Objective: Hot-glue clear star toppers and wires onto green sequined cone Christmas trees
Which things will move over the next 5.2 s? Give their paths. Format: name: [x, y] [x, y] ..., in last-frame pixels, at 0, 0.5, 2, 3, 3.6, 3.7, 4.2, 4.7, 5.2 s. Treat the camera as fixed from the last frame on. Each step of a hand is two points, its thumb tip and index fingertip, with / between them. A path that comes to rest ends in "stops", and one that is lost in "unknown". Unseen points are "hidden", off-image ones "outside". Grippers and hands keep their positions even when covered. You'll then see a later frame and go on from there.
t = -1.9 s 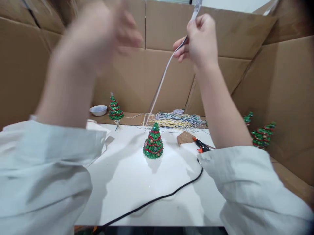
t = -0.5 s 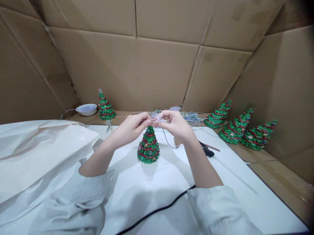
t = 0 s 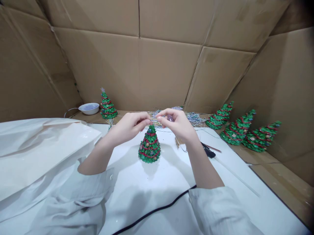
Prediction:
left hand: [150, 120]/[148, 128] [151, 122]/[149, 129] [154, 119]/[152, 123] [154, 119]/[155, 119] [150, 118]/[153, 120] [151, 118]/[153, 120] [154, 121]/[154, 122] stops
right hand: [159, 118]/[158, 120] [159, 120]/[158, 124] [158, 119]/[157, 124] [157, 119]/[157, 123] [157, 121]/[156, 126] stops

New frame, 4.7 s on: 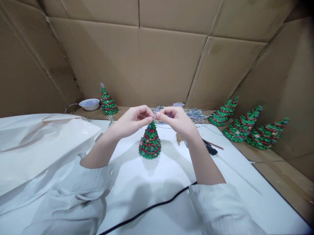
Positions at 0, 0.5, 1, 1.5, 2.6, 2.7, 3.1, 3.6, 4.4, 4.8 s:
left hand: [156, 119]/[153, 120] [155, 118]/[153, 120] [155, 118]/[152, 120] [152, 118]/[149, 120] [153, 130]/[153, 122] [153, 131]/[151, 124] [153, 132]/[150, 125] [154, 140]/[153, 133] unknown
right hand: [155, 114]/[158, 122] [157, 116]/[159, 122] [158, 117]/[158, 121] [158, 117]/[157, 119] [161, 118]/[159, 120] [162, 118]/[159, 120] [162, 118]/[160, 120] [161, 125]/[161, 129] [168, 143]/[169, 150] [166, 141]/[167, 148]

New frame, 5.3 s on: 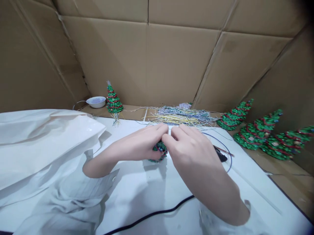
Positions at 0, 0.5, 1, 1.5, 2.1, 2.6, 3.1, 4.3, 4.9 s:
left hand: [163, 151]/[164, 145] [162, 142]/[165, 135] [159, 137]/[162, 130] [159, 132]/[158, 126] [159, 133]/[158, 126] [158, 133]/[158, 126] [158, 133]/[157, 127] [160, 131]/[161, 124] [161, 118]/[163, 119]
right hand: [176, 142]/[170, 150] [173, 132]/[166, 137] [167, 122]/[164, 127] [159, 116]/[160, 122] [163, 120]/[161, 124] [164, 115]/[161, 119] [158, 121]/[157, 124] [160, 117]/[157, 115] [151, 116]/[151, 110]

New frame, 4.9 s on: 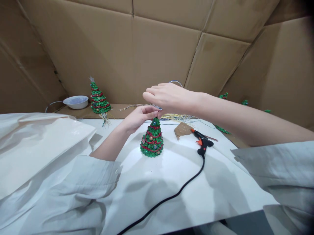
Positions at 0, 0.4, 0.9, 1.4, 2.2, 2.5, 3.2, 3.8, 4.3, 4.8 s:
clear star topper with wires: [158, 106] [158, 73] [165, 37] [191, 30] [204, 89] [202, 92] [182, 92] [163, 99] [162, 101] [162, 102]
left hand: [161, 112]/[161, 114] [161, 117]/[160, 118] [161, 109]/[161, 115] [163, 110]/[162, 117] [162, 106]/[168, 113] [162, 108]/[166, 115] [164, 111]/[164, 120] [162, 110]/[163, 115] [162, 113]/[161, 117] [163, 114]/[160, 117]
right hand: [150, 110]/[149, 105] [142, 89]/[152, 76] [166, 4]/[149, 20] [208, 9]/[177, 9] [212, 78]/[203, 84] unknown

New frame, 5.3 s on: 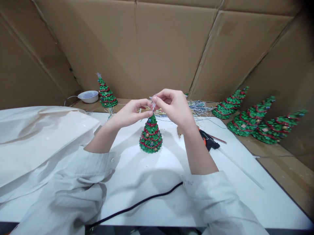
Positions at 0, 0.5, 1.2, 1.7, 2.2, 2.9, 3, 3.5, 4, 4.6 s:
clear star topper with wires: [153, 104] [152, 106] [151, 107] [152, 109] [152, 109] [153, 110] [153, 110] [153, 110] [154, 110] [153, 106]
left hand: [155, 113]/[154, 114] [153, 110]/[154, 109] [152, 103]/[149, 110] [151, 104]/[148, 111] [152, 104]/[148, 112] [155, 107]/[152, 109] [154, 107]/[152, 109] [155, 106]/[152, 109] [154, 108]/[151, 109] [155, 109]/[153, 109]
right hand: [152, 98]/[152, 102] [151, 102]/[151, 107] [149, 108]/[151, 111] [154, 108]/[155, 111] [155, 109]/[158, 113] [158, 111]/[156, 112] [159, 111]/[157, 112] [159, 112]/[162, 117] [157, 108]/[168, 115] [157, 104]/[163, 113]

